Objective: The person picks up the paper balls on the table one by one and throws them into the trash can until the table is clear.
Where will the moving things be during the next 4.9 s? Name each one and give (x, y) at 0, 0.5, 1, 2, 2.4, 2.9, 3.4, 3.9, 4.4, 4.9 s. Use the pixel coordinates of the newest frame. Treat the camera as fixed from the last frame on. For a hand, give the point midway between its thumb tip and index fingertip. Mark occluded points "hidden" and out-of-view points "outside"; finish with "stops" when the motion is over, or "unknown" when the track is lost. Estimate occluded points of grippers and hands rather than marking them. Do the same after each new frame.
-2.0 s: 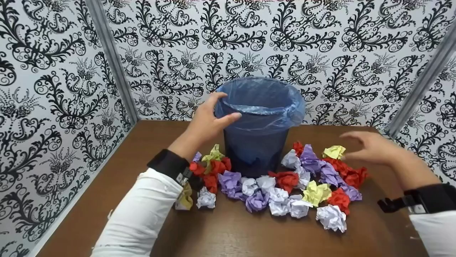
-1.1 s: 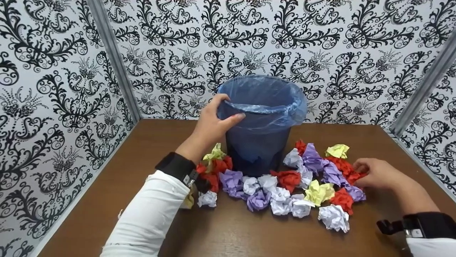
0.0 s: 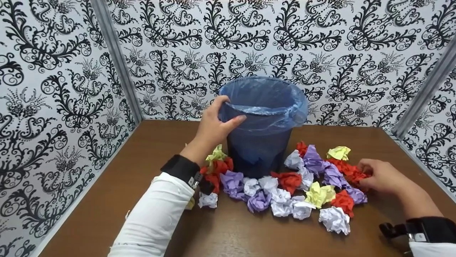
red crumpled paper ball: (357, 174) (362, 159) (346, 105) (282, 87) (279, 89) (273, 104) (263, 158) stops
right hand: (360, 181) (362, 163) (348, 110) (286, 92) (283, 94) (279, 97) (297, 92) (334, 111) (335, 146) (338, 157)

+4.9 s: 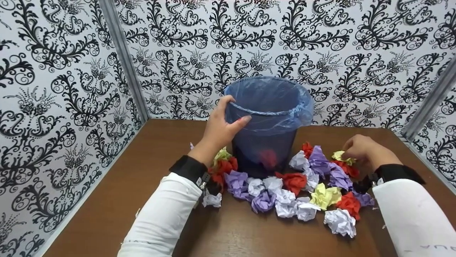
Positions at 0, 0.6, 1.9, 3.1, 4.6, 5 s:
yellow crumpled paper ball: (343, 157) (343, 158) (339, 88) (270, 80) (259, 143) (259, 143)
right hand: (344, 159) (350, 161) (339, 88) (275, 78) (334, 121) (340, 151)

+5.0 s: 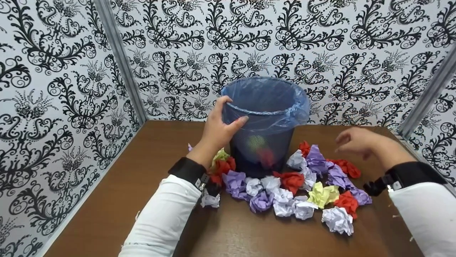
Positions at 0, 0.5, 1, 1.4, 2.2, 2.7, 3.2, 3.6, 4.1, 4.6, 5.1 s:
red crumpled paper ball: (348, 168) (350, 170) (344, 165) (346, 165) (351, 150) (345, 112) (306, 75) (282, 81) (279, 84) (279, 93) hidden
right hand: (336, 149) (338, 163) (343, 169) (347, 166) (350, 148) (346, 110) (308, 72) (287, 78) (285, 83) (285, 91) (292, 94)

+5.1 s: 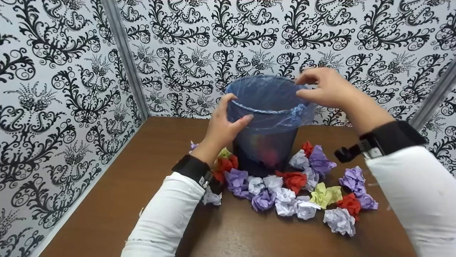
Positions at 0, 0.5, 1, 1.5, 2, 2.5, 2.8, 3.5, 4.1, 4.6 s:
purple crumpled paper ball: (353, 178) (353, 178) (353, 178) (352, 180) (357, 181) (357, 181) (357, 180) (356, 181) (356, 182) (363, 172)
right hand: (298, 93) (335, 123) (346, 167) (348, 178) (355, 180) (355, 180) (354, 179) (354, 180) (355, 180) (361, 169)

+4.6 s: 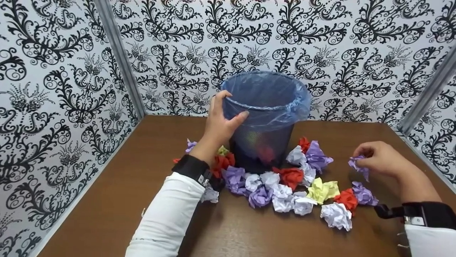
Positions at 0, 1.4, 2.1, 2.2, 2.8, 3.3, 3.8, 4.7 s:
purple crumpled paper ball: (359, 166) (335, 100) (285, 73) (282, 73) (274, 80) (273, 143) stops
right hand: (357, 164) (333, 99) (282, 72) (280, 72) (273, 80) (273, 82) (299, 85) (318, 151)

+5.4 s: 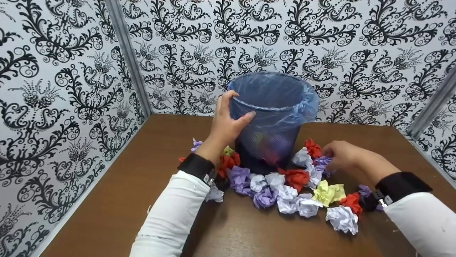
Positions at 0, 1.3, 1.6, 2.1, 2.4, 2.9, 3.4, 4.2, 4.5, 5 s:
purple crumpled paper ball: (323, 165) (337, 119) (337, 89) (299, 67) (276, 73) (260, 81) (265, 151) stops
right hand: (326, 168) (338, 123) (339, 94) (301, 71) (278, 75) (261, 79) (266, 82) (332, 120) (352, 148) (361, 184)

